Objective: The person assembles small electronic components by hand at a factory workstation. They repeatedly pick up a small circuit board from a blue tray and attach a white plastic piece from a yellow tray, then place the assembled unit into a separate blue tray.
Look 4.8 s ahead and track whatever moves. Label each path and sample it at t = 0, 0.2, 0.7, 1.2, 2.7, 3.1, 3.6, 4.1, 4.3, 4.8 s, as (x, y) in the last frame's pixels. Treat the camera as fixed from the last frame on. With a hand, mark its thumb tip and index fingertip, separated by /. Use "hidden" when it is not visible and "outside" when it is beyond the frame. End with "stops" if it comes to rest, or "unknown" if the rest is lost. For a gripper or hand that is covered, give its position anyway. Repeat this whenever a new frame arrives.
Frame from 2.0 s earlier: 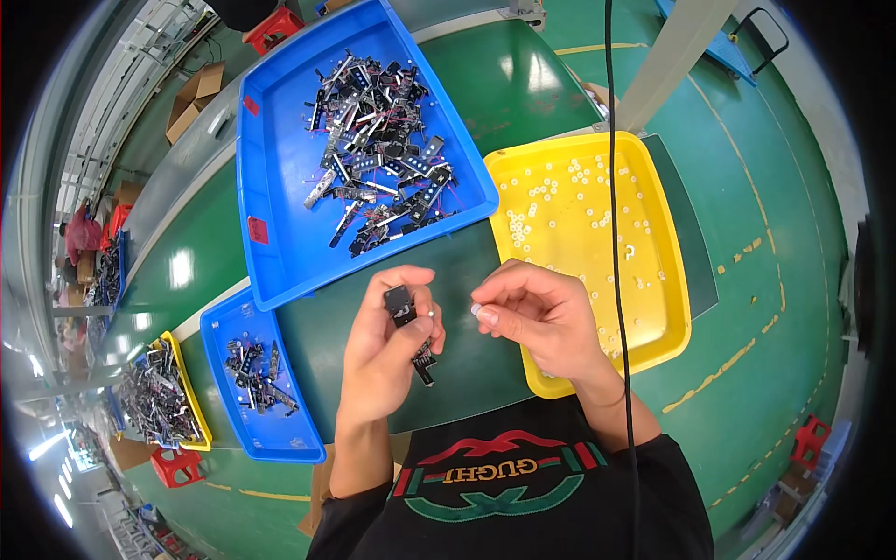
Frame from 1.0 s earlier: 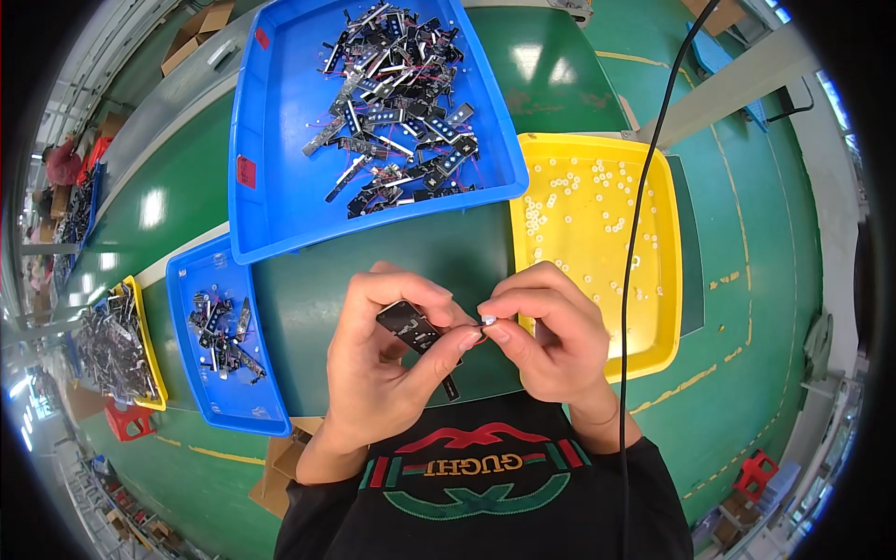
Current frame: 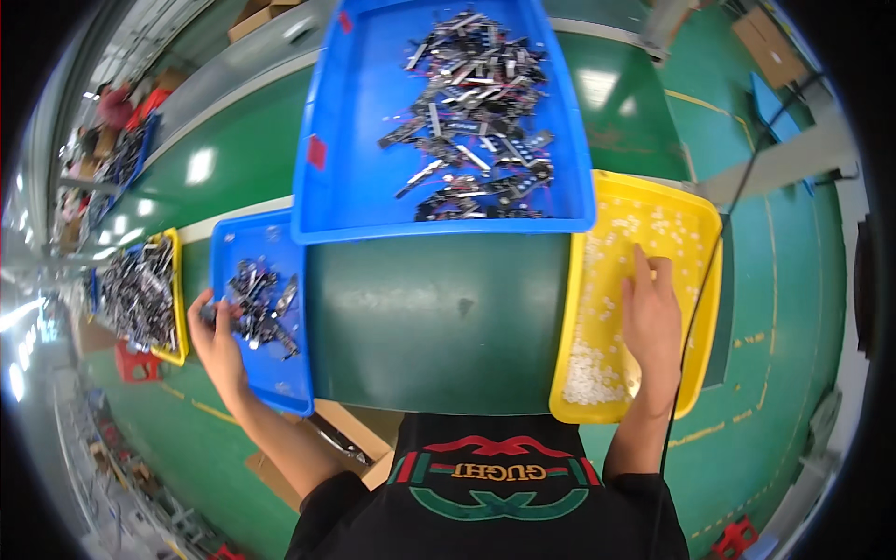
black circuit board with wires: hidden hidden (479, 190) (497, 165) (507, 282) (504, 310) (355, 288) (239, 310) hidden hidden
left hand: (227, 301)/(216, 289) (232, 298)/(220, 285) (478, 202)/(480, 176) (469, 155)/(471, 146) (535, 321)/(506, 297) (542, 334)/(511, 312) (382, 298)/(358, 287) (231, 302)/(224, 305) (252, 265)/(241, 261) (454, 201)/(442, 177)
right hand: (632, 284)/(636, 252) (623, 284)/(623, 257) (619, 289)/(624, 284) (630, 292)/(635, 289) (562, 344)/(567, 321) (551, 335)/(562, 316) (561, 323)/(574, 299) (624, 319)/(628, 305) (626, 321)/(630, 309) (641, 324)/(639, 303)

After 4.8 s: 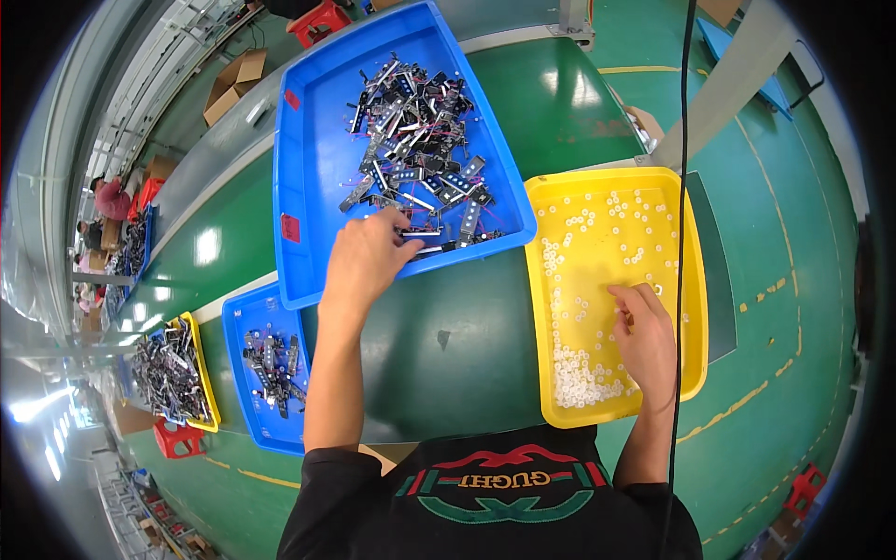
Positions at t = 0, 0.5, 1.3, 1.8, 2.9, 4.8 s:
black circuit board with wires: (416, 234) (333, 229) (481, 299) (469, 320) (468, 345) (242, 369)
small white plastic cap: hidden hidden (546, 317) (526, 316) (516, 328) hidden
left hand: (413, 244)/(399, 225) (321, 260)/(311, 223) (492, 329)/(496, 307) (501, 333)/(476, 319) (488, 337)/(474, 325) (249, 364)/(241, 366)
right hand: (625, 316)/(616, 296) (608, 321)/(607, 302) (555, 326)/(561, 303) (540, 323)/(549, 304) (537, 322)/(535, 314) (632, 324)/(640, 295)

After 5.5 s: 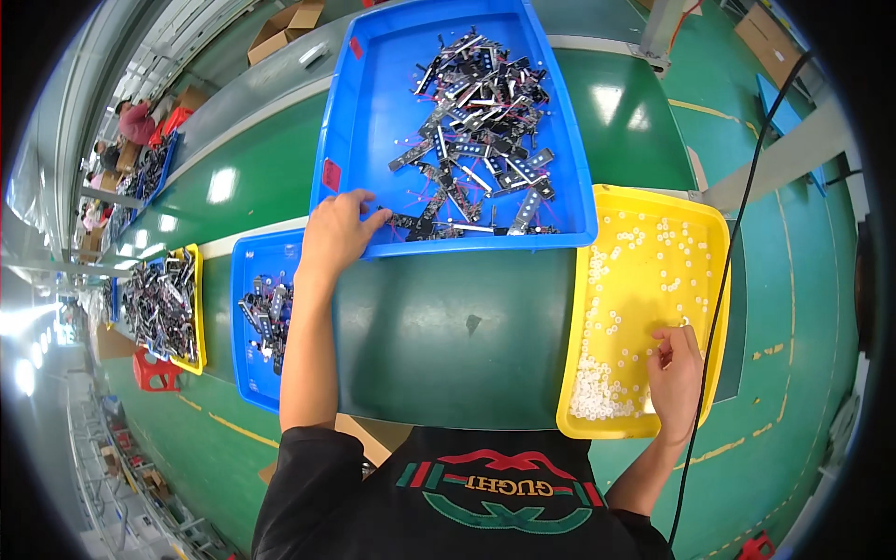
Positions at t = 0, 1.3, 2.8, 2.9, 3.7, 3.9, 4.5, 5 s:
black circuit board with wires: (409, 223) (497, 341) (391, 329) (299, 305) hidden hidden hidden hidden
black circuit board with wires: hidden hidden hidden hidden hidden hidden (512, 178) (495, 257)
left hand: (380, 213)/(370, 200) (541, 342)/(525, 290) (405, 316)/(387, 306) (308, 284)/(296, 280) (384, 224)/(377, 205) (483, 210)/(483, 189) (517, 201)/(510, 162) (491, 248)/(496, 188)
right hand: (660, 353)/(663, 336) (563, 359)/(580, 348) (610, 336)/(618, 325) (658, 332)/(664, 320) (670, 321)/(671, 311) (670, 324)/(671, 313) (598, 402)/(603, 368) (568, 371)/(578, 339)

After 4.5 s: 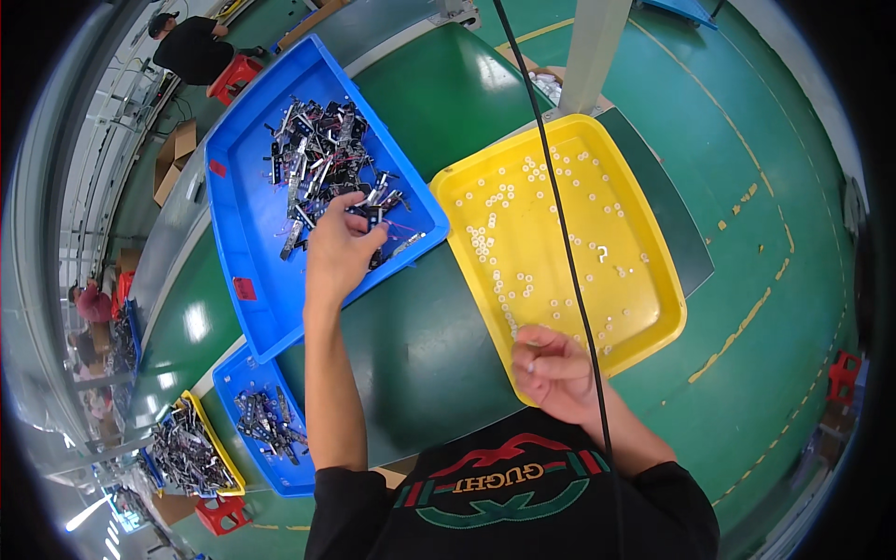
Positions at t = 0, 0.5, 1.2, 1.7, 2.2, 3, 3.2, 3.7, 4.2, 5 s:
black circuit board with wires: (367, 213) (348, 303) (392, 360) (424, 366) (429, 375) (443, 397) (420, 385) (233, 424) hidden hidden
small white plastic cap: hidden (460, 353) (447, 330) (448, 330) (451, 338) (463, 353) (428, 334) hidden hidden hidden
left hand: (380, 230)/(359, 200) (333, 302)/(325, 247) (417, 368)/(346, 315) (464, 372)/(407, 385) (458, 376)/(426, 386) (475, 403)/(425, 390) (453, 388)/(386, 373) (242, 413)/(218, 411) (243, 371)/(216, 357) (279, 306)/(266, 264)
right hand: (537, 368)/(525, 335) (469, 361)/(459, 330) (455, 342)/(458, 325) (470, 333)/(475, 318) (469, 347)/(480, 329) (475, 361)/(477, 357) (461, 386)/(463, 362) (583, 246)/(580, 219) (579, 247)/(570, 233) (567, 243)/(562, 231)

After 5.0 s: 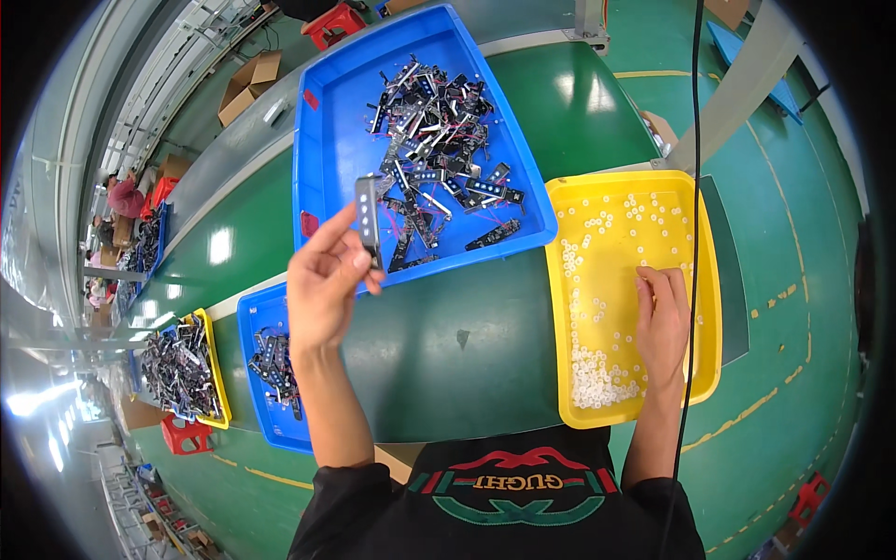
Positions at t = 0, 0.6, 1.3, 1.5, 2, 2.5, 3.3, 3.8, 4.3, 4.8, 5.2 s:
black circuit board with wires: (368, 224) (466, 310) (468, 319) (471, 320) (479, 321) (489, 323) (454, 317) (255, 370) hidden hidden hidden
small white plastic cap: hidden (529, 329) (512, 335) (512, 340) (520, 348) (523, 350) (484, 340) hidden hidden hidden hidden
black circuit board with wires: hidden hidden hidden hidden hidden hidden hidden hidden hidden (421, 234) (402, 271)
left hand: (369, 254)/(363, 207) (492, 338)/(489, 311) (495, 349)/(496, 334) (499, 347)/(499, 335) (507, 351)/(507, 337) (511, 352)/(512, 341) (471, 341)/(469, 317) (268, 369)/(258, 366) (309, 309)/(302, 303) (428, 244)/(427, 232) (383, 244)/(388, 247)
right hand: (645, 284)/(644, 271) (534, 342)/(535, 320) (525, 344)/(519, 331) (525, 348)/(518, 339) (526, 363)/(532, 343) (529, 358)/(537, 340) (511, 371)/(505, 357) (592, 326)/(596, 294) (599, 319)/(592, 308) (596, 314)/(595, 306) (583, 326)/(582, 306)

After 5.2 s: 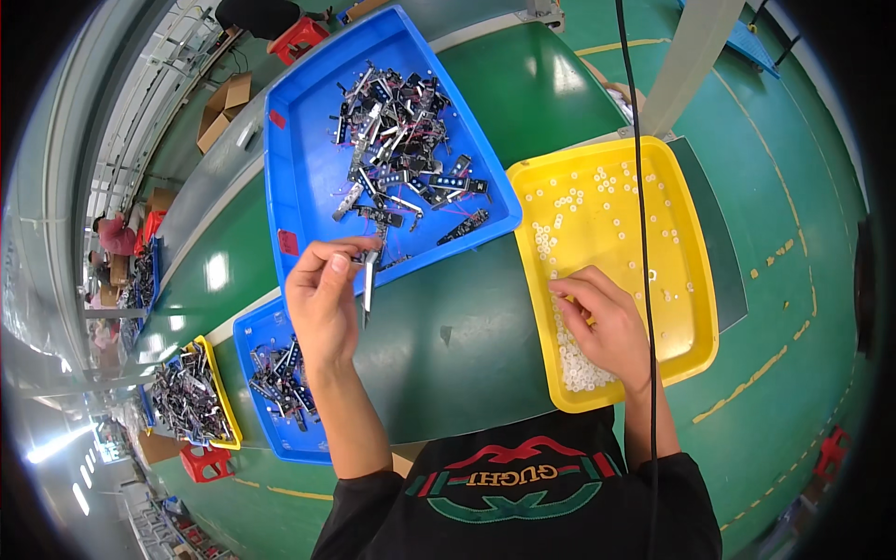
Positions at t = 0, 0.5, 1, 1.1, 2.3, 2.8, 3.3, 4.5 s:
black circuit board with wires: (370, 276) (473, 324) (482, 316) (477, 315) (456, 338) (465, 327) (466, 330) (246, 403)
small white plastic cap: hidden (488, 285) (498, 277) (498, 277) (496, 326) (495, 333) (490, 341) hidden
left hand: (346, 252)/(354, 254) (462, 306)/(442, 280) (480, 330)/(474, 282) (475, 326)/(467, 283) (485, 340)/(485, 324) (486, 348)/(476, 329) (491, 350)/(478, 331) (246, 382)/(246, 380)
right hand: (563, 308)/(558, 289) (479, 333)/(483, 270) (496, 311)/(499, 259) (497, 311)/(501, 262) (501, 332)/(494, 313) (505, 341)/(503, 326) (502, 348)/(498, 336) (658, 273)/(660, 247)

